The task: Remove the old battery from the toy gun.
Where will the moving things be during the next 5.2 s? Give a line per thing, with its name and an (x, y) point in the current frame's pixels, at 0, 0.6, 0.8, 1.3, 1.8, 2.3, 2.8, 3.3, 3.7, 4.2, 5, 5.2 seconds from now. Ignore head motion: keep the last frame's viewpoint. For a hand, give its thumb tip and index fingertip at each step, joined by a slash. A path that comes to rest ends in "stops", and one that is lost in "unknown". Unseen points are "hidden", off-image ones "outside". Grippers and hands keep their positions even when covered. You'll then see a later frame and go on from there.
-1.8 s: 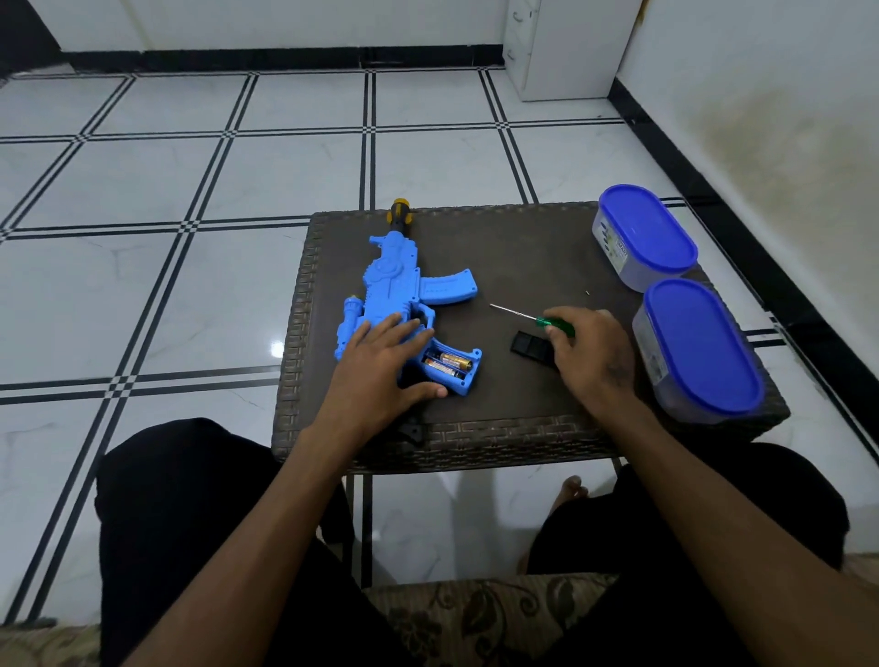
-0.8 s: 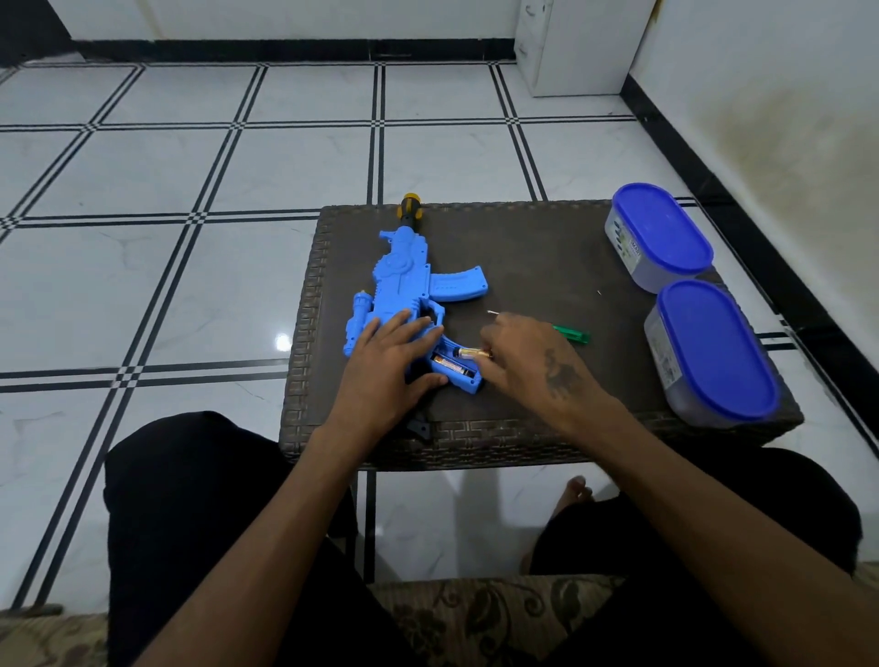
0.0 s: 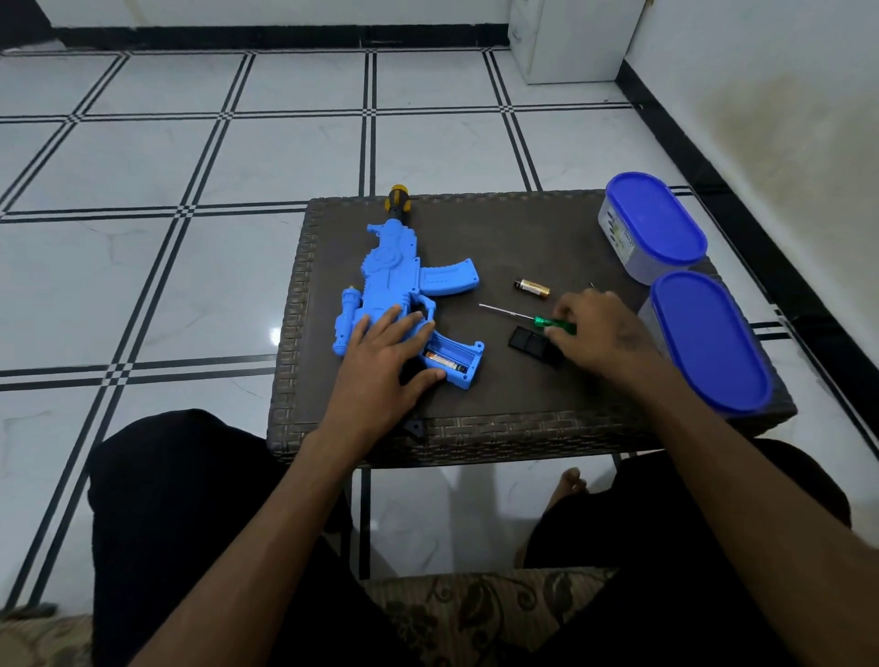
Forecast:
green-handled screwdriver: (533, 319) (502, 326) (498, 325) (475, 327) (490, 336) (513, 345) (537, 324) (491, 344) stops
orange and white AA battery: (446, 363) (446, 363) (446, 363) (446, 363) (446, 363) (446, 363) (446, 363) (446, 363) (446, 363) (442, 355) (534, 300) (533, 309)
left hand: (443, 368)/(429, 319) (442, 365)/(430, 318) (443, 367)/(429, 321) (441, 369)/(429, 323) (441, 370)/(454, 352) (445, 371)/(452, 353) (455, 369)/(458, 352) (437, 381)/(423, 322) (436, 381)/(423, 322) (436, 378)/(425, 325) (424, 365)/(386, 301) (412, 359)/(386, 300)
right hand: (547, 331)/(554, 321) (519, 314)/(503, 305) (521, 317)/(499, 303) (493, 309)/(471, 300) (525, 356)/(507, 330) (541, 344)/(527, 335) (574, 321)/(562, 305) (506, 365)/(507, 345) (462, 358)/(454, 350) (453, 351)/(448, 352) (542, 307)/(540, 291) (538, 315)/(533, 301)

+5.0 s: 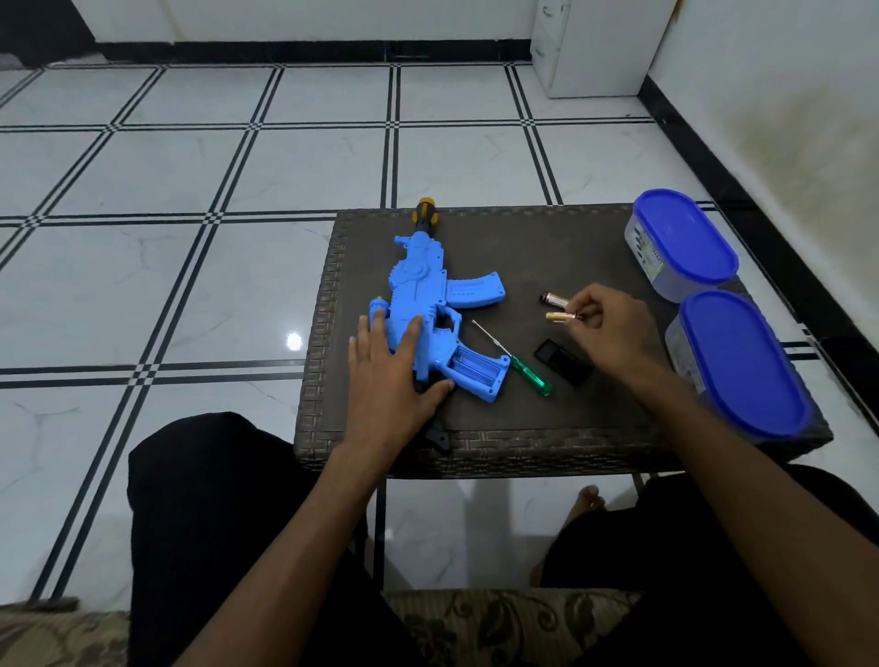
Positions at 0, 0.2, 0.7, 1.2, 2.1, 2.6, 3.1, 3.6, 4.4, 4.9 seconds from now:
blue toy gun: (415, 307) (416, 308) (421, 310) (453, 264) (434, 292) (447, 278) (441, 281) (438, 308) stops
green-handled screwdriver: (512, 359) (512, 359) (514, 358) (530, 332) (530, 350) (528, 357) (502, 345) (476, 333) (484, 327) (501, 318)
left hand: (449, 377)/(414, 313) (438, 371)/(413, 312) (433, 370)/(425, 315) (419, 343)/(443, 291) (427, 367)/(432, 312) (430, 361)/(442, 307) (428, 362)/(438, 310) (438, 373)/(446, 326) (469, 366)/(454, 347) (473, 368)/(464, 350)
right hand: (568, 322)/(567, 307) (563, 331)/(558, 316) (515, 371)/(514, 347) (542, 341)/(537, 330) (540, 348)/(530, 345) (523, 358)/(523, 359) (500, 346)/(485, 334) (488, 330)/(468, 321) (495, 321)/(473, 320) (510, 318)/(491, 321)

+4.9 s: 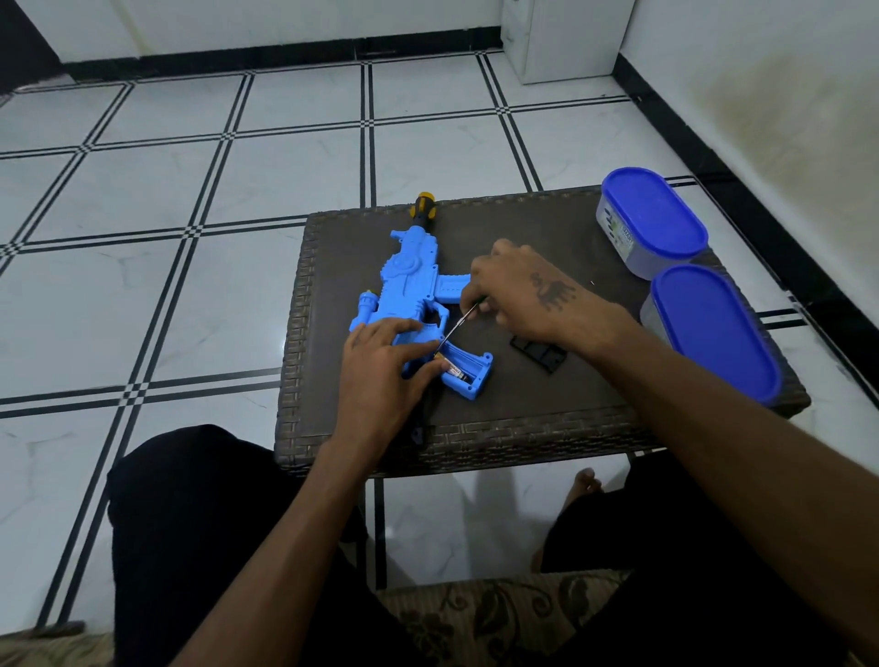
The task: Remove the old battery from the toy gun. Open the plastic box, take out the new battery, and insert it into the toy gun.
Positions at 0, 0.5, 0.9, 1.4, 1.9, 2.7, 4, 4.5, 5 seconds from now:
green-handled screwdriver: (474, 309) (519, 292) (511, 312) (512, 324) (515, 322) stops
orange and white AA battery: (455, 370) (448, 362) (452, 323) (468, 315) (506, 312) (549, 303) stops
blue oval lid: (654, 212) (654, 212) (654, 212) (654, 212) (654, 212) (654, 212) (654, 212) (632, 206) (615, 210)
clear oval plastic box: (637, 239) (637, 239) (637, 239) (637, 239) (637, 239) (637, 239) (637, 239) (635, 225) (626, 225)
left hand: (446, 362)/(438, 344) (447, 350)/(438, 345) (443, 323)/(432, 323) (460, 314)/(450, 320) (496, 304)/(488, 307) (425, 343)/(408, 312) (469, 356)/(428, 288) (597, 227)/(572, 210) (615, 235)/(587, 215)
right hand: (480, 308)/(461, 314) (525, 294)/(511, 288) (514, 312)/(502, 304) (511, 322)/(497, 297) (499, 330)/(496, 308) (558, 307)/(555, 281) (598, 256)/(605, 240) (638, 232)/(659, 210) (610, 198)/(629, 182)

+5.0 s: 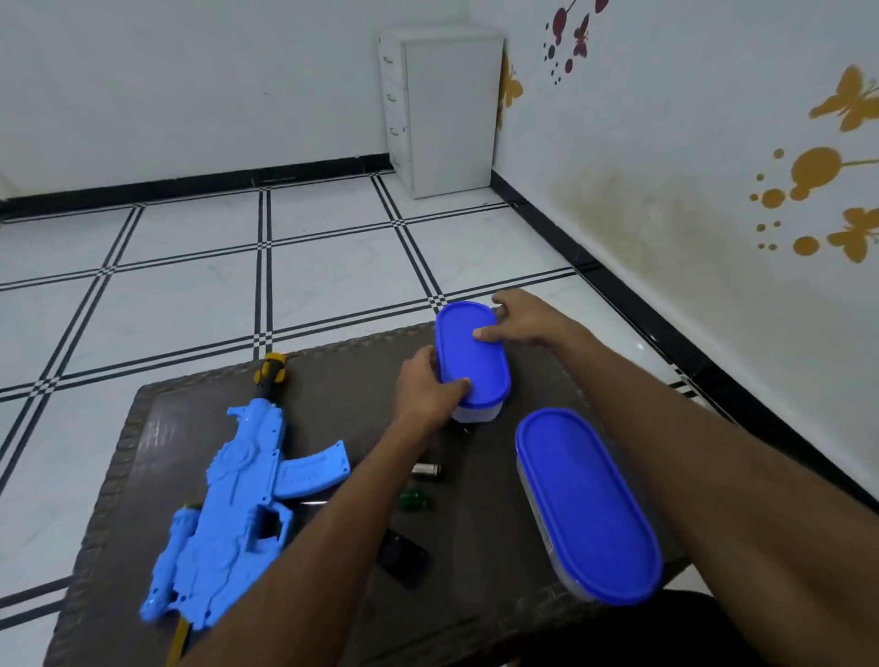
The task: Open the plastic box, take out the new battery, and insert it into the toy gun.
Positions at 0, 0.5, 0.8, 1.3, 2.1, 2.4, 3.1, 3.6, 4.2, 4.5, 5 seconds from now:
orange and white AA battery: (397, 441) (397, 441) (397, 441) (397, 441) (397, 441) (397, 441) (407, 446) (401, 439) (388, 421) (454, 317) (468, 363)
orange and white AA battery: (392, 457) (392, 457) (392, 457) (392, 457) (392, 457) (392, 457) (400, 455) (401, 452) (385, 432) (448, 328) (462, 394)
orange and white AA battery: (426, 470) (426, 470) (426, 470) (426, 470) (426, 470) (426, 471) (426, 473) (420, 466) (407, 452) (456, 356) hidden
blue oval lid: (472, 352) (466, 344) (462, 330) (458, 325) (382, 341) (272, 412) (254, 452) (261, 455) (257, 447) (279, 412) (381, 343)
clear oval plastic box: (474, 382) (467, 382) (469, 373) (468, 370) stops
left hand: (474, 381)/(447, 359) (521, 376)/(442, 353) (515, 379)/(427, 338) (509, 361)/(420, 329) (354, 351)/(365, 363) (260, 419)/(270, 411) (248, 459)/(252, 453) (255, 457)/(257, 458) (253, 456)/(256, 452) (272, 426)/(275, 431) (370, 336)/(391, 354)
right hand: (469, 336)/(488, 314) (468, 335)/(493, 314) (468, 325)/(479, 302) (458, 302)/(467, 312) (480, 340)/(466, 326) (405, 471)/(384, 442) (407, 460)/(402, 443) (400, 449)/(398, 439) (394, 433)/(389, 426) (448, 341)/(450, 331) (450, 297)/(446, 315)

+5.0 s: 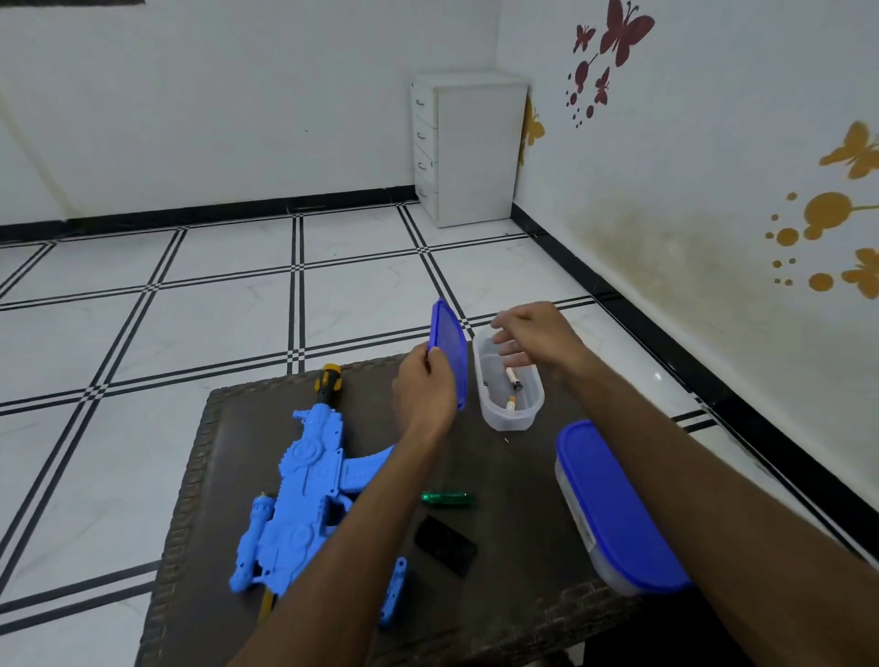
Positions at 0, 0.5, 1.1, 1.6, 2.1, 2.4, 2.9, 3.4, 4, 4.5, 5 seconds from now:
blue oval lid: (449, 353) (518, 334) (515, 361) (522, 364) (516, 368) (519, 368) (516, 370) (517, 366) (515, 367) (521, 349) (523, 353)
clear oval plastic box: (507, 381) (507, 381) (516, 390) (522, 392) (517, 396) (519, 394) (516, 397) (518, 393) (516, 394) (520, 374) (522, 380)
left hand: (431, 349)/(448, 366) (506, 359)/(495, 339) (497, 375)/(490, 375) (505, 376)/(493, 372) (506, 387)/(469, 366) (484, 336)/(492, 351) (484, 343)/(480, 344) (503, 384)/(492, 377) (499, 388)/(493, 383) (499, 376)/(503, 382) (620, 484)/(574, 452)
right hand: (499, 318)/(494, 334) (536, 338)/(529, 332) (532, 350)/(540, 353) (545, 352)/(548, 355) (528, 363)/(523, 322) (524, 371)/(520, 323) (527, 369)/(522, 327) (522, 398)/(534, 360) (524, 404)/(537, 361) (540, 373)/(547, 332) (590, 465)/(609, 441)

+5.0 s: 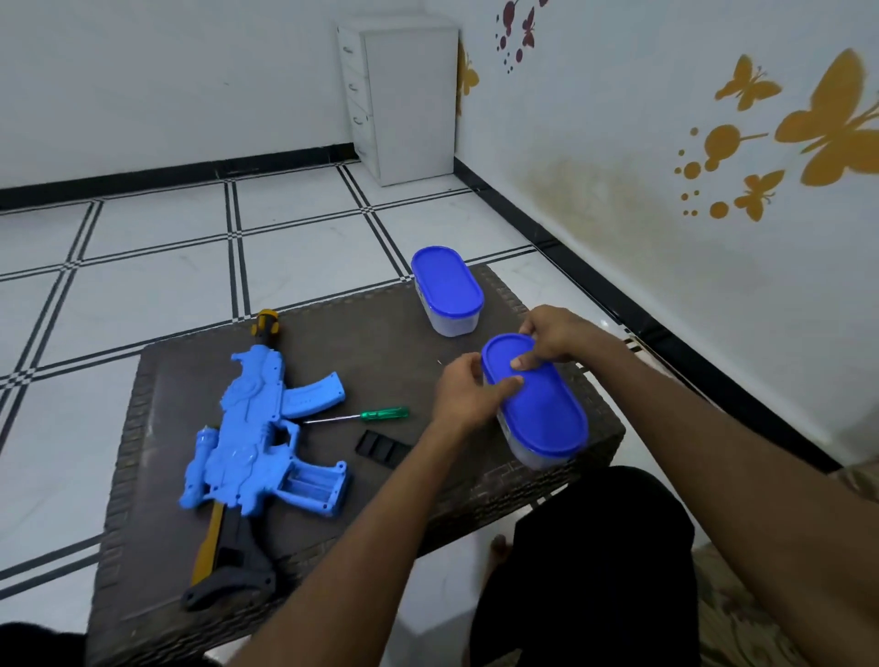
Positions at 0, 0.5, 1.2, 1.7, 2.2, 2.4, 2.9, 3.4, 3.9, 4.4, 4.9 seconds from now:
blue oval lid: (534, 393) (533, 389) (533, 380) (447, 376) (478, 410) (507, 398) (521, 388) (522, 405) (511, 408) stops
clear oval plastic box: (529, 419) (530, 419) (530, 418) (525, 399) (547, 372) (564, 367) (572, 359) (595, 355) (520, 375) (518, 375) (510, 375)
left hand: (527, 376)/(495, 360) (534, 402)/(507, 368) (511, 397)/(488, 353) (435, 375)/(397, 346) (477, 380)/(467, 362) (510, 366)/(497, 359) (539, 356)/(514, 342) (517, 412)/(503, 392) (455, 390)/(464, 384) (481, 358)/(490, 384) (493, 383)/(491, 391)
right hand: (509, 370)/(526, 351) (504, 363)/(524, 326) (506, 349)/(520, 335) (526, 384)/(537, 355) (570, 376)/(568, 361) (587, 376)/(584, 358) (593, 371)/(592, 346) (618, 367)/(616, 339) (540, 378)/(540, 352) (526, 345)/(518, 341) (507, 392)/(509, 376)

